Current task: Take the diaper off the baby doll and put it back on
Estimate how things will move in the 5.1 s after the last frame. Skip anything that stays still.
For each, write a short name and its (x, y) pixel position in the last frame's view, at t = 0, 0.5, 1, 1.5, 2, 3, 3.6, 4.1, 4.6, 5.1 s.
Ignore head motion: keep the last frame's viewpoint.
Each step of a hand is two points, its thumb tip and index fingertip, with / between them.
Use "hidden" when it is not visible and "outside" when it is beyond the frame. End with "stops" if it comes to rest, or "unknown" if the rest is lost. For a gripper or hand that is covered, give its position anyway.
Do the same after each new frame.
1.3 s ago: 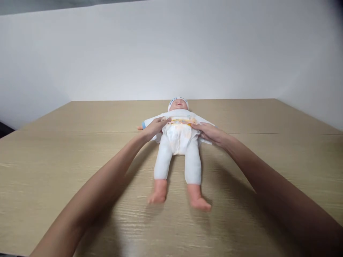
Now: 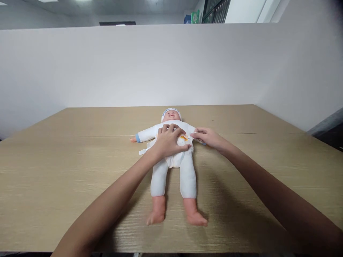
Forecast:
left hand: (190, 147)/(184, 135) (182, 145)/(180, 129) (150, 152)/(145, 150) (159, 135)/(155, 141) (164, 134)/(161, 139) (174, 165)/(163, 169) (172, 166)/(165, 167) (171, 165)/(163, 157) (168, 158)/(168, 158) (160, 162)/(161, 158)
right hand: (188, 134)/(196, 139) (186, 149)/(180, 138) (166, 138)/(169, 139) (164, 140)/(169, 141) (167, 135)/(172, 141) (178, 166)/(185, 170) (178, 169)/(181, 168) (185, 163)/(187, 162) (182, 160)/(185, 163) (192, 166)/(191, 162)

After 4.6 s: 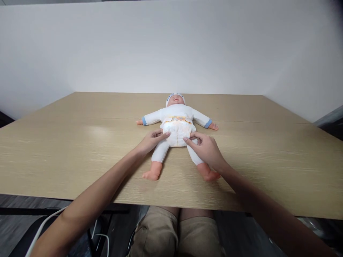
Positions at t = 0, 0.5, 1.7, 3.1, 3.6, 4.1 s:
baby doll in white outfit: (177, 124) (177, 124) (220, 188) outside outside outside
white disposable diaper: (177, 132) (178, 132) (232, 200) outside outside outside
left hand: (172, 134)/(171, 136) (164, 138)/(165, 136) (169, 170)/(158, 154) unknown
right hand: (184, 138)/(187, 141) (193, 143)/(193, 141) (220, 150)/(212, 140) outside outside outside

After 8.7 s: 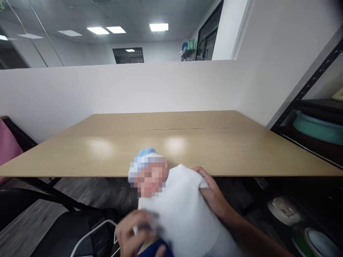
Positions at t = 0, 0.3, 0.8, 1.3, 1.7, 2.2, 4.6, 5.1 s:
baby doll in white outfit: (193, 225) (193, 198) (185, 179) (179, 154) (175, 137) (173, 127) stops
left hand: (164, 242)/(167, 226) (161, 181)/(155, 166) (159, 169)/(155, 162) (160, 147)/(153, 145) (159, 134)/(154, 131) (157, 127)/(153, 124) (179, 197)/(178, 182) unknown
right hand: (196, 189)/(190, 178) (204, 166)/(202, 161) (207, 165)/(207, 161) (196, 146)/(197, 144) (191, 133)/(191, 132) (187, 126)/(188, 124) (185, 193)/(188, 179) unknown

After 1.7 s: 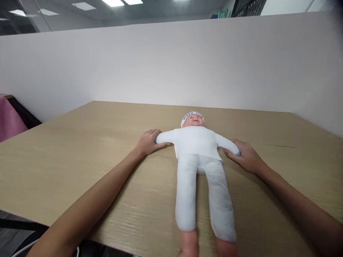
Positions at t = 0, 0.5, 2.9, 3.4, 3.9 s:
baby doll in white outfit: (198, 154) (194, 133) stops
white disposable diaper: hidden hidden outside outside (200, 251)
left hand: (170, 145)/(163, 136) (168, 129)/(162, 123) unknown
right hand: (225, 150)/(224, 146) (216, 134)/(218, 129) outside unknown

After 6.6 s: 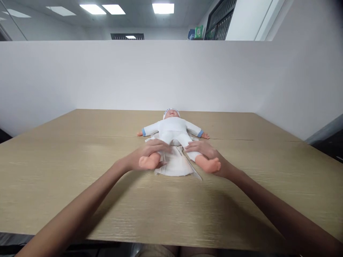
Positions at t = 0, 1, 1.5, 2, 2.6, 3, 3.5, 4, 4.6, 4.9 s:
baby doll in white outfit: (174, 133) (174, 147) stops
white disposable diaper: (175, 161) (174, 161) (176, 153) (172, 137) (174, 152) (176, 156) (175, 156) (175, 155) (172, 159) (172, 158)
left hand: (167, 163)/(174, 154) (165, 176)/(167, 161) (166, 154)/(164, 156) (168, 122)/(167, 125) (159, 133)/(157, 133) (192, 144)/(186, 138) (191, 149)/(185, 139) (185, 149)/(182, 130) (149, 156)/(141, 158) (151, 141)/(143, 149)

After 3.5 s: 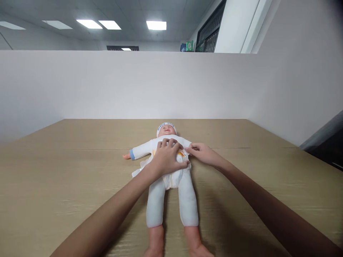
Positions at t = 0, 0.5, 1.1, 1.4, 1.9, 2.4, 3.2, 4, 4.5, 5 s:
left hand: (189, 163)/(182, 151) (182, 164)/(178, 142) (142, 173)/(134, 175) (144, 156)/(136, 165) (159, 146)/(155, 153) (172, 205)/(171, 208) (173, 189)/(167, 187) (170, 186)/(164, 178) (166, 180)/(165, 179) (148, 164)/(145, 159)
right hand: (183, 148)/(191, 156) (185, 164)/(178, 153) (156, 157)/(164, 157) (157, 157)/(165, 157) (162, 151)/(167, 156) (171, 184)/(171, 181) (180, 191)/(181, 187) (182, 185)/(186, 185) (181, 183)/(186, 187) (197, 163)/(197, 162)

